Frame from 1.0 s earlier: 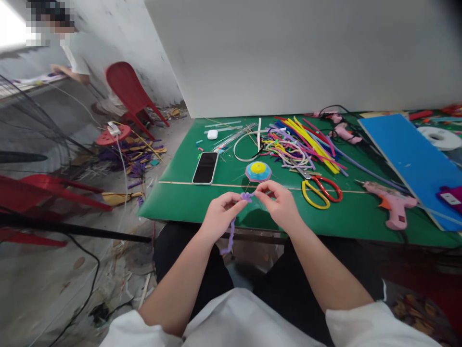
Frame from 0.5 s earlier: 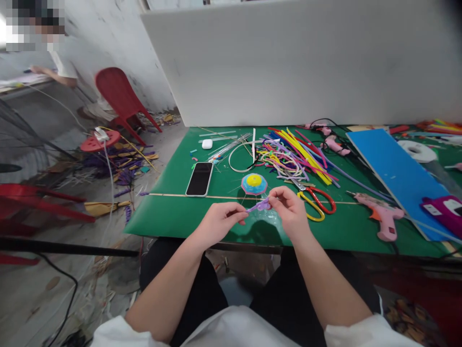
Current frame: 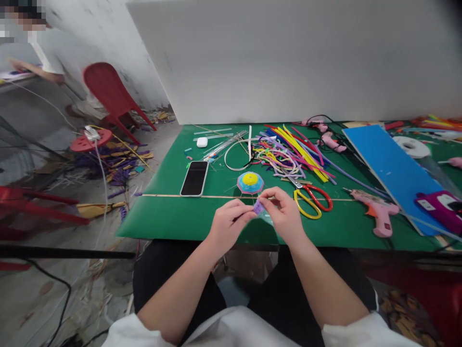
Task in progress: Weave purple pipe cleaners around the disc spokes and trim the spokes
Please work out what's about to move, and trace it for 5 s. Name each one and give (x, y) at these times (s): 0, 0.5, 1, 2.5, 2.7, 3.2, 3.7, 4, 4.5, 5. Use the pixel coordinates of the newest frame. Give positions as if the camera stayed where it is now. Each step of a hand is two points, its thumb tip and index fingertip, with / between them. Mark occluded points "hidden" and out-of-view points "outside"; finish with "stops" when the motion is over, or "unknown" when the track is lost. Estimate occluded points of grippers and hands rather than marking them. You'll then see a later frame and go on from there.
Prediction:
purple pipe cleaner: (258, 207) (239, 204) (241, 213) (239, 222) (242, 209) (213, 218) (203, 230) (206, 235) (230, 240) (221, 230)
left hand: (254, 212)/(257, 213) (235, 201)/(237, 205) (235, 217)/(243, 211) (237, 204)/(237, 205) (243, 217)/(242, 217) (236, 213)/(240, 211) (232, 216)/(232, 205) (234, 220)/(230, 201) (237, 235)/(242, 216) (239, 219)/(238, 214)
right hand: (261, 198)/(260, 201) (246, 215)/(237, 213) (243, 211)/(239, 205) (242, 210)/(240, 208) (244, 207)/(245, 206) (242, 210)/(243, 209) (234, 220)/(232, 212) (237, 215)/(236, 216) (244, 207)/(243, 208) (241, 214)/(239, 215)

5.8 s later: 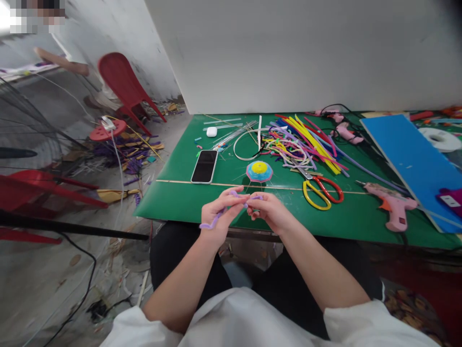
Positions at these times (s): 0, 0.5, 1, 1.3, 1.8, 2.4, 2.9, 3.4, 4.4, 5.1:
purple pipe cleaner: (230, 202) (234, 197) (246, 192) (251, 195) (253, 193) (253, 159) (231, 170) (223, 193) (229, 188) (202, 163)
left hand: (242, 205)/(244, 197) (221, 199)/(217, 190) (183, 187)/(186, 174) (252, 197)/(255, 196) (248, 191)/(248, 205) (257, 177)/(259, 187) (242, 165)/(243, 176) (251, 182)/(257, 176) (246, 188)/(247, 205) (252, 194)/(258, 193)
right hand: (248, 200)/(250, 204) (259, 192)/(263, 196) (263, 196)/(259, 194) (266, 204)/(257, 200) (263, 203)/(254, 198) (263, 175)/(257, 174) (261, 169)/(252, 164) (262, 181)/(258, 184) (269, 195)/(268, 202) (260, 186)/(262, 200)

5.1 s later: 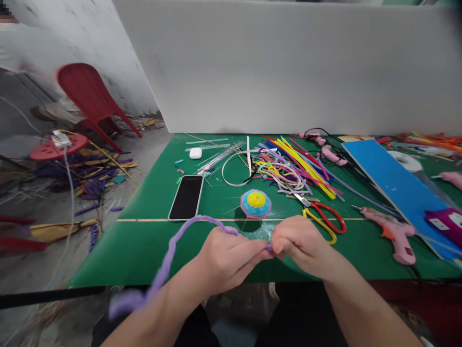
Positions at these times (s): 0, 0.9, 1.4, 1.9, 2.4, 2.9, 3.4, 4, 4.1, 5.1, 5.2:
purple pipe cleaner: (189, 224) (222, 171) (221, 178) (228, 177) (228, 177) (228, 177) (232, 173) (241, 178) (241, 177) (232, 175) (232, 175)
purple pipe cleaner: hidden hidden hidden hidden hidden hidden hidden (276, 168) (276, 167) (286, 166) (287, 167)
left hand: (261, 251)/(268, 247) (236, 176)/(236, 185) (229, 180)/(230, 169) (224, 179)/(230, 176) (228, 182)/(237, 179) (227, 186)/(232, 183) (231, 180)/(237, 179) (239, 182)/(245, 182) (238, 182)/(244, 181) (230, 186)/(232, 181) (231, 187)/(233, 183)
right hand: (273, 242)/(276, 260) (292, 173)/(286, 186) (279, 173)/(276, 174) (292, 164)/(284, 161) (278, 167)/(274, 164) (276, 173)/(273, 167) (272, 171)/(269, 164) (263, 177)/(257, 176) (264, 176)/(258, 175) (278, 188)/(277, 186) (278, 187)/(275, 184)

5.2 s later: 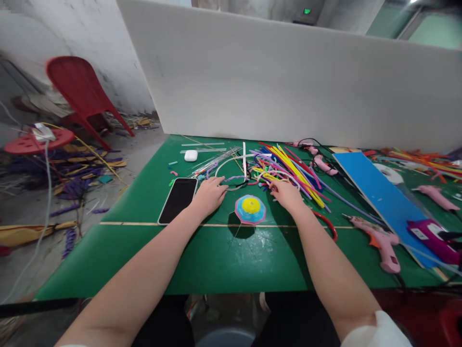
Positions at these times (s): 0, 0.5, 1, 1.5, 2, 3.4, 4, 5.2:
purple pipe cleaner: hidden (283, 161) (308, 161) (296, 151) (278, 159) (254, 190) (247, 200) (245, 239)
purple pipe cleaner: (282, 173) (307, 163) (344, 157) (328, 153) (315, 156) (266, 190) (274, 196) (256, 230)
left hand: (226, 191)/(228, 188) (226, 191)/(229, 188) (226, 191)/(228, 188) (226, 191)/(229, 188) (235, 183)/(238, 171) (254, 192)/(262, 187) (252, 191)/(258, 185) (242, 238)/(250, 223)
right hand: (273, 193)/(270, 190) (308, 164)/(311, 161) (360, 160)/(365, 158) (338, 159)/(341, 155) (323, 163)/(330, 154) (268, 192)/(257, 186) (285, 197)/(277, 196) (266, 234)/(255, 232)

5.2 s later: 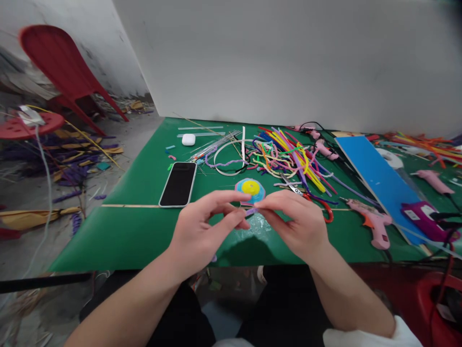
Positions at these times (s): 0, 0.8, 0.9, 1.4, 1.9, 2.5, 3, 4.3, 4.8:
purple pipe cleaner: (244, 214) (261, 218) (281, 251) (247, 163) (231, 174) (222, 177) stops
purple pipe cleaner: (255, 207) (264, 214) (272, 194) (266, 197) (273, 208) (252, 204) (250, 205) (251, 221) (254, 205)
left hand: (242, 215)/(249, 201) (246, 228)/(268, 207) (242, 228)/(263, 204) (221, 181)/(219, 165) (221, 185)/(225, 175) (251, 212)/(253, 202) (236, 211)/(249, 209) (250, 221)/(247, 230) (245, 213)/(256, 205)
right hand: (265, 211)/(255, 210) (263, 217)/(255, 218) (274, 208)/(266, 207) (269, 198)/(264, 195) (271, 194)/(270, 201) (255, 205)/(257, 202) (253, 205)/(251, 205) (263, 222)/(251, 223) (259, 205)/(259, 210)

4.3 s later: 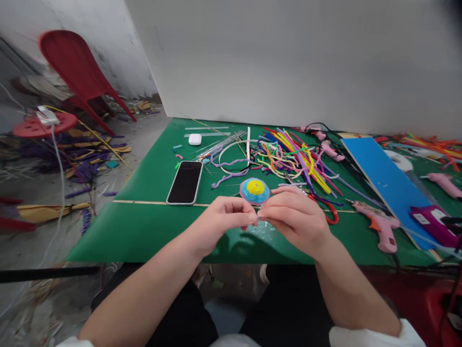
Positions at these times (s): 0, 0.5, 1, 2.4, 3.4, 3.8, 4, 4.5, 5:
purple pipe cleaner: (257, 218) (260, 203) (259, 215) (246, 222) (256, 206) (255, 205) (252, 212) (249, 213) (260, 215)
left hand: (256, 218)/(253, 227) (251, 211)/(261, 203) (261, 218)/(256, 224) (254, 225)/(251, 230) (247, 211)/(255, 209) (250, 211)/(250, 209) (252, 217)/(250, 224) (264, 225)/(264, 218) (248, 215)/(255, 211)
right hand: (268, 220)/(257, 220) (265, 204)/(265, 208) (270, 213)/(262, 215) (271, 211)/(263, 209) (255, 210)/(255, 215) (261, 207)/(256, 209) (261, 216)/(253, 215) (271, 209)/(260, 205) (275, 217)/(269, 221)

